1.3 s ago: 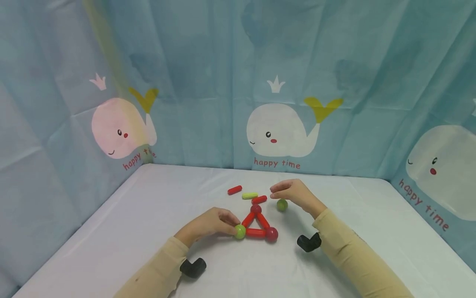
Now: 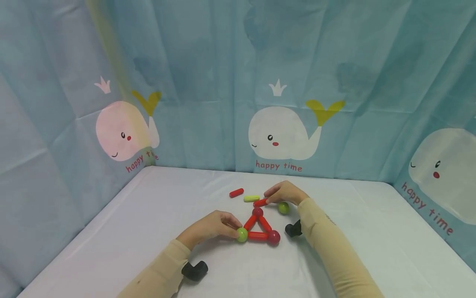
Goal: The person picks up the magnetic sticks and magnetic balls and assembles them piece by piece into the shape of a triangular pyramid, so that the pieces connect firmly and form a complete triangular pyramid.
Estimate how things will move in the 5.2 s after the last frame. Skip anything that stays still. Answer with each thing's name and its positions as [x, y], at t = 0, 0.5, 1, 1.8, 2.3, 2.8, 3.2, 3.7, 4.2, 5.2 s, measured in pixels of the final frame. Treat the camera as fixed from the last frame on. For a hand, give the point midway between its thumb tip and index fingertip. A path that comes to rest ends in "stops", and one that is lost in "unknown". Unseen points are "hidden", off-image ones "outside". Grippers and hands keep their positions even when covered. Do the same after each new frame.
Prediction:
red magnetic stick: [261, 203] [260, 203] [260, 203] [264, 195] [264, 197] [264, 202] [266, 209] [268, 216] [267, 220] [267, 222]
right hand: [260, 199] [259, 202] [259, 204] [263, 197] [262, 200] [261, 205] [264, 211] [265, 219] [265, 224] [264, 227]

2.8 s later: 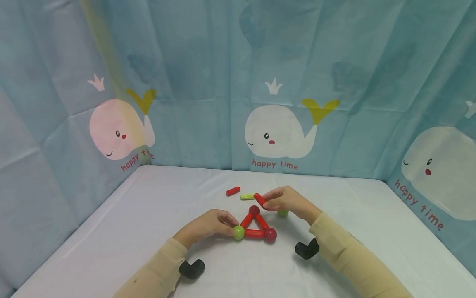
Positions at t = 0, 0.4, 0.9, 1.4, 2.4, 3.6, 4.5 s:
red magnetic stick: [260, 200] [262, 207] [264, 214] [264, 218] stops
right hand: [258, 203] [260, 210] [261, 217] [262, 221] [261, 225] [266, 235] [266, 235]

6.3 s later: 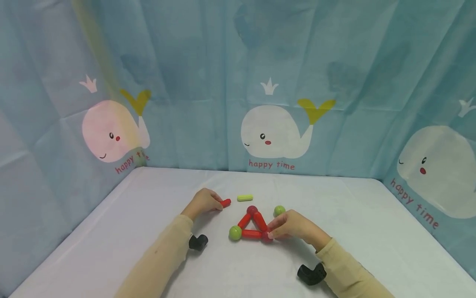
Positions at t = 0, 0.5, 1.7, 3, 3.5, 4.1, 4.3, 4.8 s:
red magnetic stick: [225, 204] [228, 203] [242, 213] [247, 219] stops
left hand: [216, 208] [220, 208] [235, 218] [241, 223] stops
right hand: [263, 236] [263, 236] [263, 235] [263, 235] [263, 235] [263, 228] [260, 221] [259, 224]

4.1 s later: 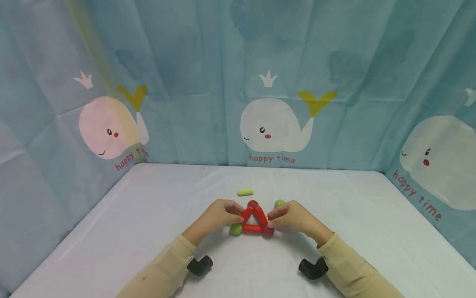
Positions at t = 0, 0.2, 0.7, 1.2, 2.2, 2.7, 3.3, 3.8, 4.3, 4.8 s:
red magnetic stick: [261, 216] [261, 216] [262, 217] [261, 217] [259, 215] [253, 211] [252, 212] [253, 211] [252, 209] [254, 207]
left hand: [240, 218] [241, 219] [241, 220] [241, 220] [230, 209] [233, 208] [228, 212] [228, 216] [228, 217] [230, 220]
right hand: [263, 223] [260, 216] [259, 219] [260, 220] [263, 224] [259, 218] [262, 223] [256, 237] [252, 237] [256, 233]

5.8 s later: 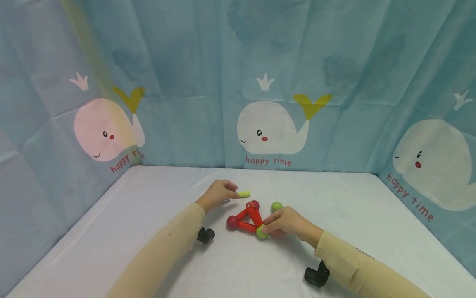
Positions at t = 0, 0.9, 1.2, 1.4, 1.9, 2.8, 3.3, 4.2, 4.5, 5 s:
yellow-green magnetic stick: [242, 195] [241, 197] [234, 199] [232, 200] [232, 202] [237, 208] [240, 211] stops
left hand: [233, 194] [233, 200] [226, 202] [224, 202] [224, 207] [230, 212] [235, 215] [240, 208] stops
right hand: [258, 231] [258, 230] [258, 229] [258, 228] [258, 229] [258, 226] [258, 226] [247, 204] stops

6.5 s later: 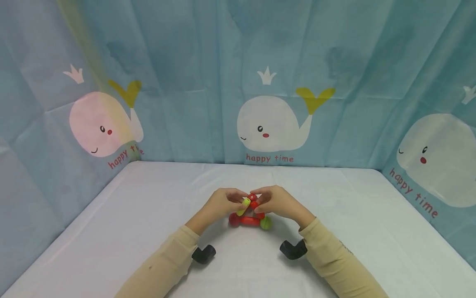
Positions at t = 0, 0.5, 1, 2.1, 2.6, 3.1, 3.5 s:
left hand: [243, 203] [243, 204] [242, 204] [230, 215] [229, 214] stops
right hand: [248, 203] [248, 204] [248, 203] [260, 218] [259, 216] [259, 212] [267, 189]

